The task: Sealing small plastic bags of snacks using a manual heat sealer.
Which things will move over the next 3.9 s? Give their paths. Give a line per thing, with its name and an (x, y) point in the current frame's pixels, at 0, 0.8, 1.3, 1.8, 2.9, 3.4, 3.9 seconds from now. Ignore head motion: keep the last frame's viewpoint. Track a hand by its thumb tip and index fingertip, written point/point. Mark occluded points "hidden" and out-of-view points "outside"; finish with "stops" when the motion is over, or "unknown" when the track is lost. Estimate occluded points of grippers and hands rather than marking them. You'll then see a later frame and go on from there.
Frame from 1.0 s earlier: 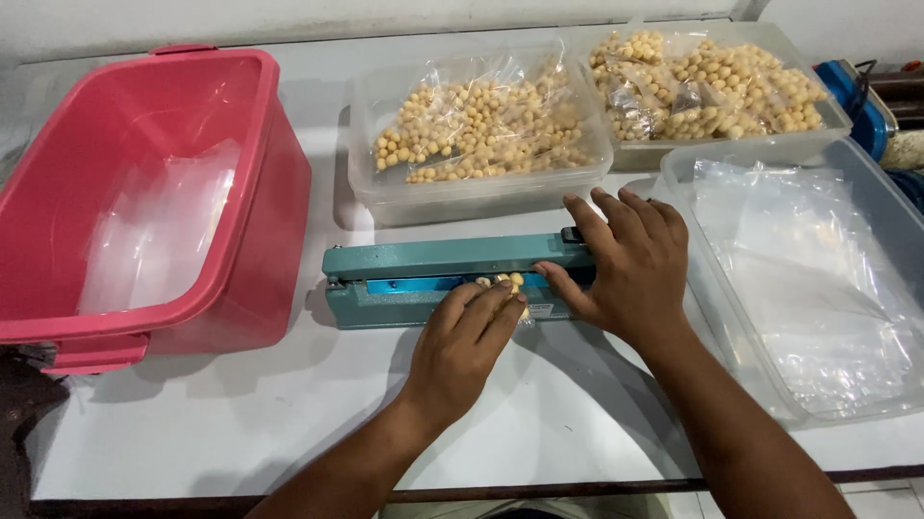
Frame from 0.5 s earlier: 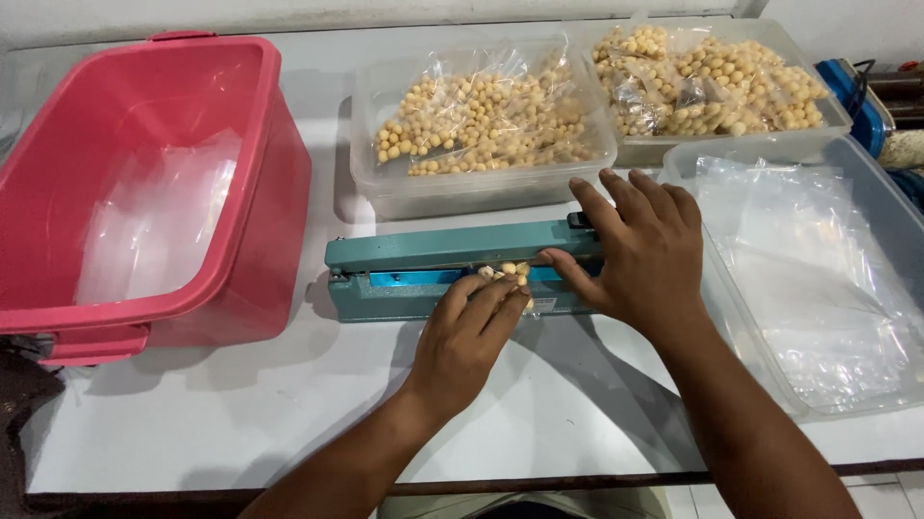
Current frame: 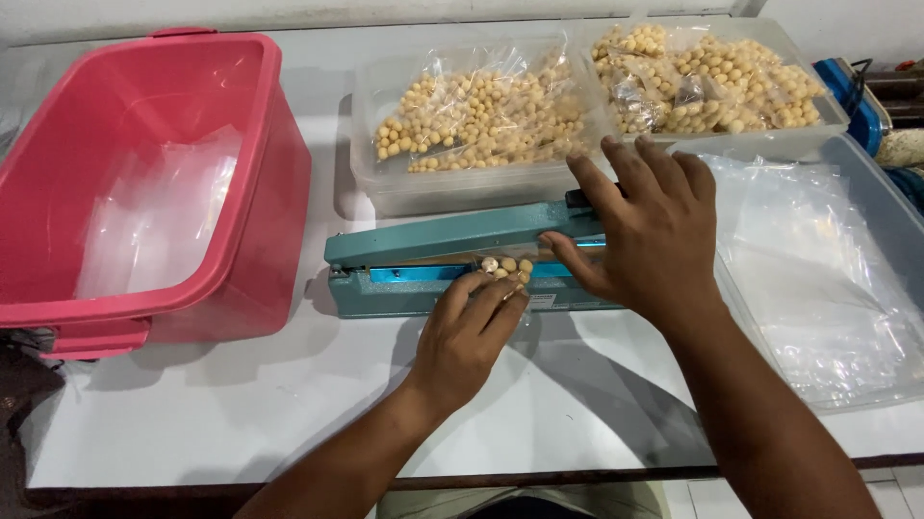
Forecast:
small clear bag of round snacks: (508, 274) (500, 290) (507, 292) (501, 311) (520, 308) (522, 335) (526, 329)
teal heat sealer with black-handled lever: (491, 238) (505, 225) stops
left hand: (509, 300)/(519, 293) (469, 290)/(468, 276) (461, 293)/(463, 272) (495, 309)/(488, 279) (512, 330)/(497, 310) (526, 338)/(518, 319) (532, 354)/(518, 319)
right hand: (541, 231)/(574, 159) (601, 274)/(620, 253) (576, 306)/(587, 280) (574, 311)/(560, 264) (534, 326)/(540, 314) (576, 313)/(561, 293) (584, 305)/(565, 271)

